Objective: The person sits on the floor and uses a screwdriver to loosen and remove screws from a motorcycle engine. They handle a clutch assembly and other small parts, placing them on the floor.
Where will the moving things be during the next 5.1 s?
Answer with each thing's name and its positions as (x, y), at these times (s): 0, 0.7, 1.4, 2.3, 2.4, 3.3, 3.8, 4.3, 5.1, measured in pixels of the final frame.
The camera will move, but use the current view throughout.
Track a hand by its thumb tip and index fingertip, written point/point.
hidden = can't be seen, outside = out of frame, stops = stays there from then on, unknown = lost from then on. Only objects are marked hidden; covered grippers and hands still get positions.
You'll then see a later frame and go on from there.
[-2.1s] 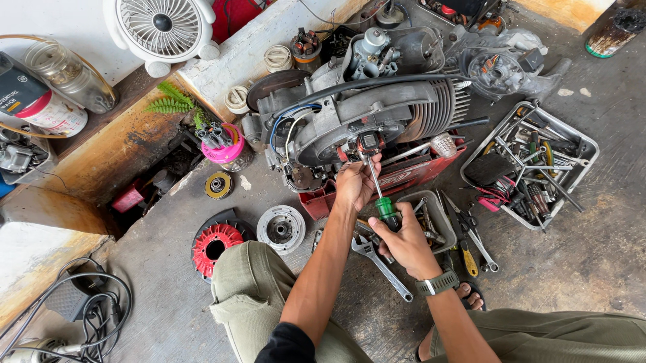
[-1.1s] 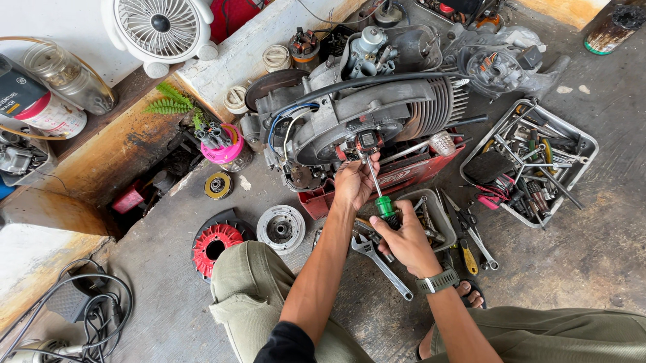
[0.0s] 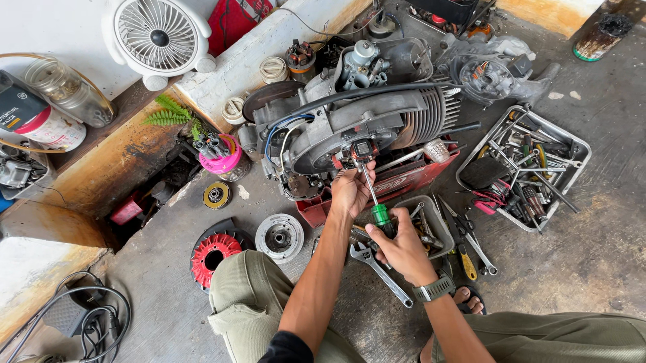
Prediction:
right hand: (370, 228)/(383, 219) (372, 225)/(379, 220) (386, 219)/(376, 221) (382, 212)/(383, 216) (397, 214)/(386, 218) (390, 217)/(382, 218) (386, 217)/(374, 221) stops

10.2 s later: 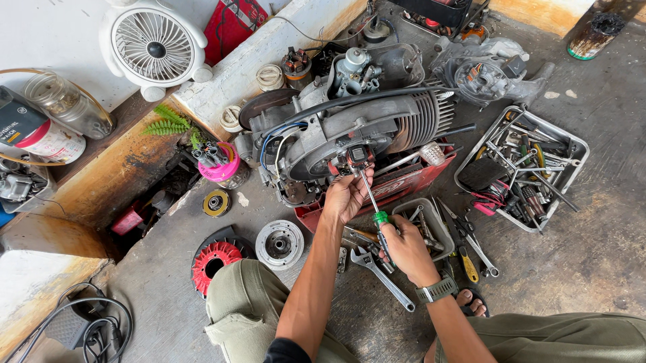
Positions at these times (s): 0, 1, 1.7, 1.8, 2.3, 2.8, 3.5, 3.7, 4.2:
green and black screwdriver: (380, 217) (379, 252) (356, 279) (356, 278) (362, 269) (363, 265) (353, 246) (350, 239) (348, 224)
left hand: (358, 173)/(363, 169) (358, 199)/(366, 193) (312, 260)/(313, 254) (300, 248)/(298, 246) (287, 249)/(286, 247) (286, 251)/(287, 247) (322, 231)/(325, 228) (323, 203)/(333, 202) (334, 185)/(330, 181)
right hand: (384, 225)/(377, 228) (376, 259)/(370, 246) (351, 285)/(364, 296) (352, 286)/(363, 292) (358, 275)/(365, 275) (361, 271)/(365, 270) (348, 256)/(348, 269) (351, 247)/(337, 254) (348, 230)/(334, 235)

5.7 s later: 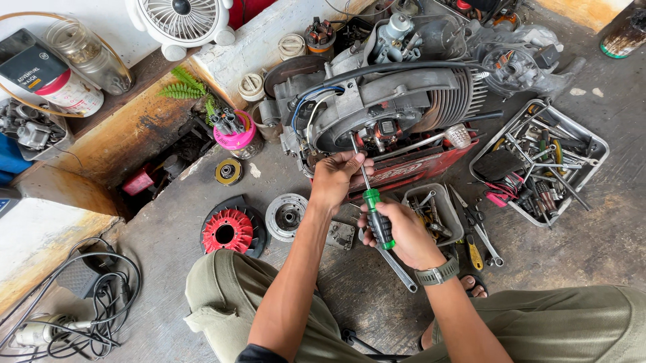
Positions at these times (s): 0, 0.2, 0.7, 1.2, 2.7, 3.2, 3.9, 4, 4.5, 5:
left hand: (364, 153)/(365, 154) (371, 161)/(367, 166) (371, 160)/(366, 164) (366, 161)/(365, 164) (364, 157)/(367, 159) (363, 154)/(367, 157) (369, 158)/(366, 160) (367, 155)/(366, 159) (366, 152)/(362, 154) (351, 137)/(354, 139)
right hand: (377, 204)/(359, 210) (366, 210)/(368, 208) (366, 215)/(363, 210) (368, 212)/(361, 208) (378, 209)/(352, 211) (377, 211)/(357, 210) (366, 217)/(365, 207) (372, 209)/(363, 206) stops

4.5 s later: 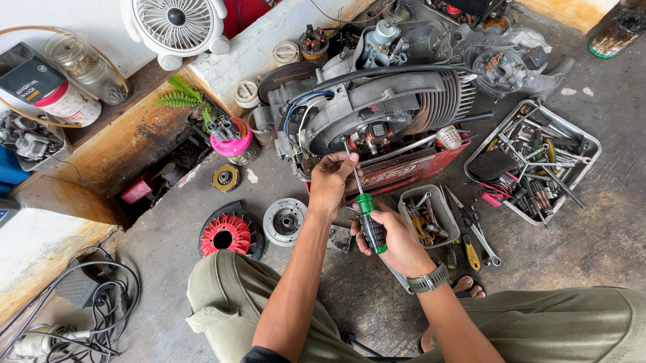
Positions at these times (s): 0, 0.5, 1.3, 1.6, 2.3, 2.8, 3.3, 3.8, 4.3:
left hand: (356, 154)/(353, 157) (342, 140)/(345, 143) (345, 137)/(346, 144) (344, 136)/(344, 144) (345, 142)/(344, 148) (348, 140)/(348, 146) (348, 142)/(349, 144) (347, 143)/(348, 146) (343, 150)/(346, 154)
right hand: (366, 212)/(354, 208) (365, 212)/(355, 211) (365, 208)/(361, 205) (356, 219)/(355, 211) (371, 215)/(365, 212) (372, 218)/(369, 211) (363, 224)/(372, 209) (363, 227)/(372, 213) (367, 231)/(368, 219)

